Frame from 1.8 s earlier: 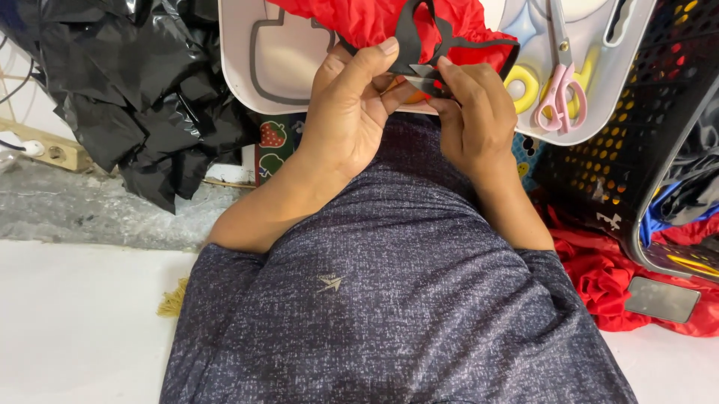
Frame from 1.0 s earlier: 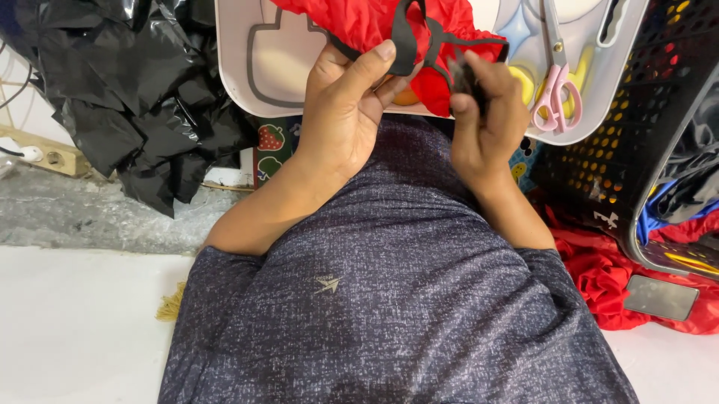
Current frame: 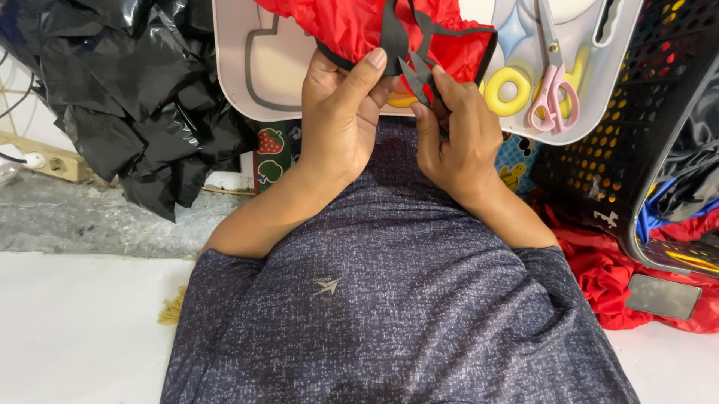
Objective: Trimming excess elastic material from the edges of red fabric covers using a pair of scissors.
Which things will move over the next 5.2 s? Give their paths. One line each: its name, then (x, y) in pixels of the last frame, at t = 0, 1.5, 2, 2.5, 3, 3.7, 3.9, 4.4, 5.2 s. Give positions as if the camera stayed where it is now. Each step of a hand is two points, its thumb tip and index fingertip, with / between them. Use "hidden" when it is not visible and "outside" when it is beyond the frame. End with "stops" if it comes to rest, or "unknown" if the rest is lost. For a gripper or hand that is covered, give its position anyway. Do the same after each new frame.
red fabric cover with black elastic trim: (365, 22) (381, 29) outside (360, 1) (362, 5) (362, 12) outside (359, 17) outside
black thread snips: (427, 85) (478, 49) (485, 51) (427, 125) (431, 117) (449, 108) (458, 111) (457, 115) (455, 95)
left hand: (375, 61)/(366, 45) (357, 54)/(346, 41) (330, 45)/(352, 36) (352, 57)/(382, 52) (351, 68)/(389, 57) (401, 86)/(399, 59) (422, 79)/(434, 20) (428, 112)/(438, 43) (404, 66)/(411, 46)
right hand: (420, 99)/(438, 71) (439, 71)/(442, 47) (472, 50)/(470, 26) (399, 76)/(428, 71) (420, 65)/(434, 63) (436, 63)/(448, 61) (434, 68)/(450, 68) (425, 78)/(439, 79) (446, 100)/(466, 74)

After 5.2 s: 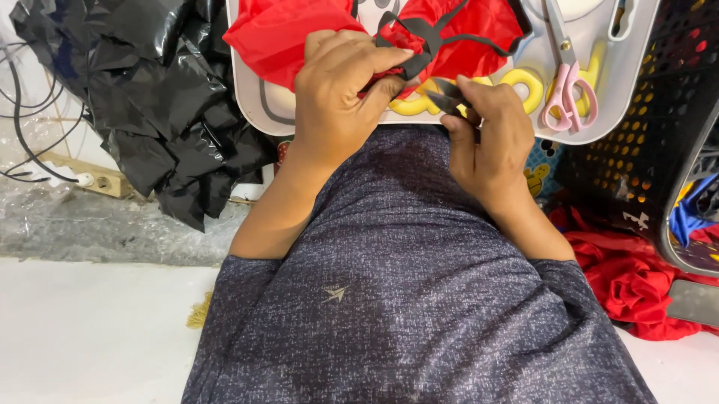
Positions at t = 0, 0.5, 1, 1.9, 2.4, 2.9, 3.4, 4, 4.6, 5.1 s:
red fabric cover with black elastic trim: (337, 18) (331, 18) (329, 25) (327, 25) (282, 50) (276, 57) (276, 63) (278, 64) (290, 68) (291, 69)
black thread snips: (455, 101) (443, 91) (436, 88) (436, 95) (431, 93) (424, 91) (452, 96) (457, 98) (436, 104) (467, 107)
left hand: (401, 77)/(405, 59) (404, 72)/(409, 66) (401, 72)/(404, 74) (404, 67)/(409, 65) (402, 70)/(407, 73) (400, 78)/(398, 78) (405, 73)/(403, 63) (407, 76)/(399, 53) (419, 86)/(428, 72) (416, 85)/(425, 68)
right hand: (447, 107)/(464, 80) (444, 101)/(454, 74) (435, 100)/(443, 71) (434, 107)/(446, 80) (430, 102)/(442, 80) (423, 96)/(437, 76) (447, 100)/(460, 77) (441, 104)/(464, 75) (435, 104)/(455, 86) (453, 111)/(483, 86)

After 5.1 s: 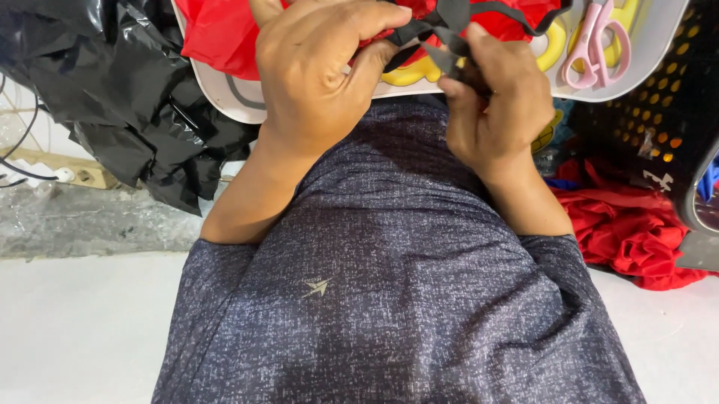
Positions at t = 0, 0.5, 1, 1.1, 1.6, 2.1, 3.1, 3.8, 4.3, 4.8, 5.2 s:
red fabric cover with black elastic trim: (230, 31) (228, 28) (230, 18) (227, 18) (232, 20) (366, 66) (367, 71) (283, 0) outside (310, 2) (308, 4)
black thread snips: (458, 62) (421, 57) (490, 64) (461, 81) (466, 57) (458, 45) (477, 33) (413, 64) (432, 64) (425, 60) (429, 66)
left hand: (392, 39)/(400, 16) (391, 37)/(397, 21) (396, 55)/(377, 15) (396, 65)/(369, 28) (386, 61)/(383, 49) (358, 38)/(365, 38) (354, 45)/(358, 46) (386, 62)/(377, 54) (392, 63)/(382, 53) (394, 60)/(384, 53) (376, 47)/(380, 57)
right hand: (442, 67)/(477, 33) (420, 57)/(436, 37) (445, 62)/(484, 24) (416, 53)/(441, 29) (422, 60)/(430, 56) (446, 66)/(467, 15) (461, 59)/(483, 15) (413, 76)/(428, 41) (419, 76)/(430, 45) (423, 73)/(434, 44) (426, 76)/(440, 42)

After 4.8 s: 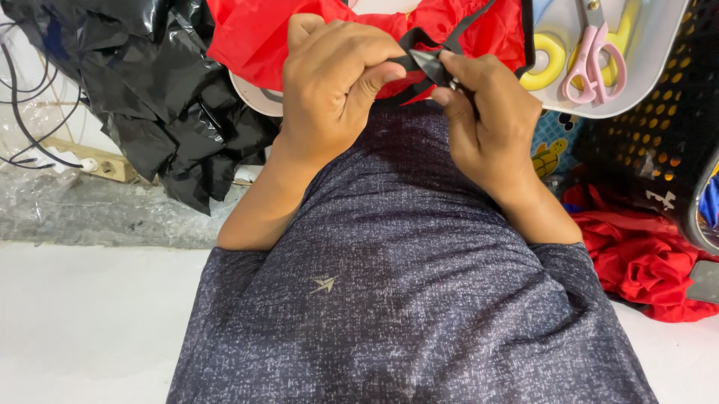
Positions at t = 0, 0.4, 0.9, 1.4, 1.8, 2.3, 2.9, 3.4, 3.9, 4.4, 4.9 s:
red fabric cover with black elastic trim: (343, 16) (340, 17) (342, 22) (332, 8) outside (322, 4) (332, 4) outside (340, 6) (353, 5) outside
black thread snips: (440, 73) (444, 78) (425, 84) (460, 75) (476, 66) (474, 66) (440, 72) (440, 70) (451, 72) (463, 70) (500, 79)
left hand: (414, 69)/(404, 63) (398, 56)/(400, 67) (396, 57)/(397, 75) (410, 61)/(404, 75) (412, 85)/(416, 60) (392, 66)/(401, 57) (408, 73)/(416, 59) (409, 67)/(413, 55) (408, 71)/(412, 54) (412, 71)/(422, 50) (450, 70)/(443, 69)
right hand: (438, 85)/(449, 59) (440, 88)/(454, 56) (430, 92)/(441, 63) (441, 88)/(454, 48) (440, 76)/(449, 71) (461, 83)/(472, 44) (438, 87)/(449, 55) (440, 86)/(460, 55) (441, 85)/(464, 53) (450, 82)/(471, 51) (464, 74)/(477, 68)

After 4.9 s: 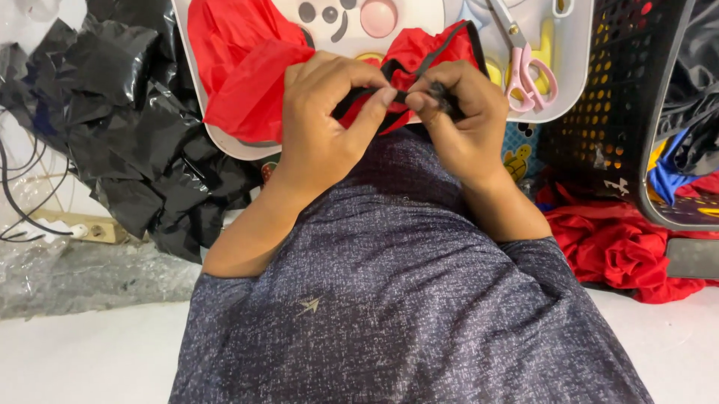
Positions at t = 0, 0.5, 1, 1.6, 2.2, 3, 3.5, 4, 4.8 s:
red fabric cover with black elastic trim: (298, 50) (305, 58) (312, 59) (308, 51) (308, 36) (340, 124) (282, 95) (351, 132) (275, 100)
black thread snips: (443, 99) (452, 88) (439, 96) (435, 140) (459, 125) (480, 66) (459, 62) (458, 44) (402, 106)
left hand: (393, 98)/(387, 98) (382, 105)/(384, 92) (379, 105)/(379, 94) (368, 104)/(371, 100) (260, 72)/(253, 107) (273, 88)/(277, 79) (379, 102)/(376, 98) (364, 99)/(361, 97) (373, 102)/(370, 103)
right hand: (412, 98)/(421, 92) (422, 91)/(426, 84) (418, 100)/(421, 89) (395, 109)/(402, 99) (434, 53)/(441, 64) (440, 64)/(437, 67) (404, 76)/(416, 45) (445, 70)/(443, 16) (401, 119)/(408, 89)

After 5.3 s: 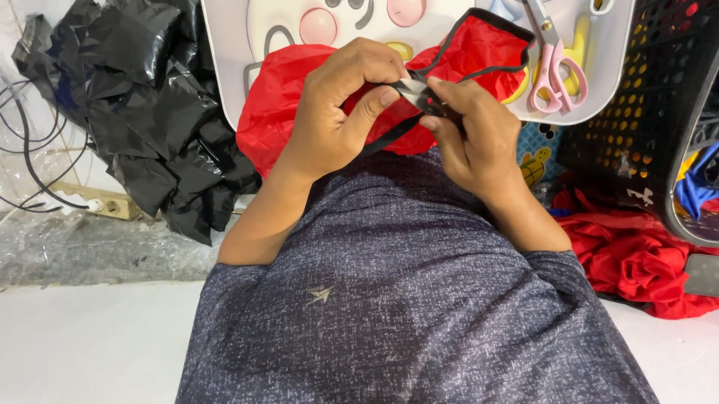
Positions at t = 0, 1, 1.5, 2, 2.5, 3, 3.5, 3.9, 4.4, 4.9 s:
red fabric cover with black elastic trim: (301, 84) (363, 110) (359, 105) (356, 102) (353, 108) (354, 108) (355, 110) (354, 109) (355, 108) (354, 103)
black thread snips: (427, 99) (454, 88) (462, 77) (456, 92) (421, 99) (442, 94) (423, 99) (442, 96) (419, 96) (438, 91)
left hand: (401, 94)/(399, 91) (399, 113)/(396, 105) (384, 109)/(394, 101) (387, 108)/(392, 95) (386, 113)/(389, 101) (388, 113)/(392, 101) (388, 115)/(393, 101) (387, 115)/(391, 102) (383, 109)/(394, 94) (381, 103)/(393, 91)
right hand: (426, 112)/(438, 83) (434, 110)/(442, 67) (430, 92)/(432, 88) (444, 104)/(456, 70) (419, 106)/(430, 78) (432, 105)/(446, 74) (423, 105)/(433, 83) (433, 106)/(448, 75) (417, 103)/(427, 80) (436, 100)/(444, 69)

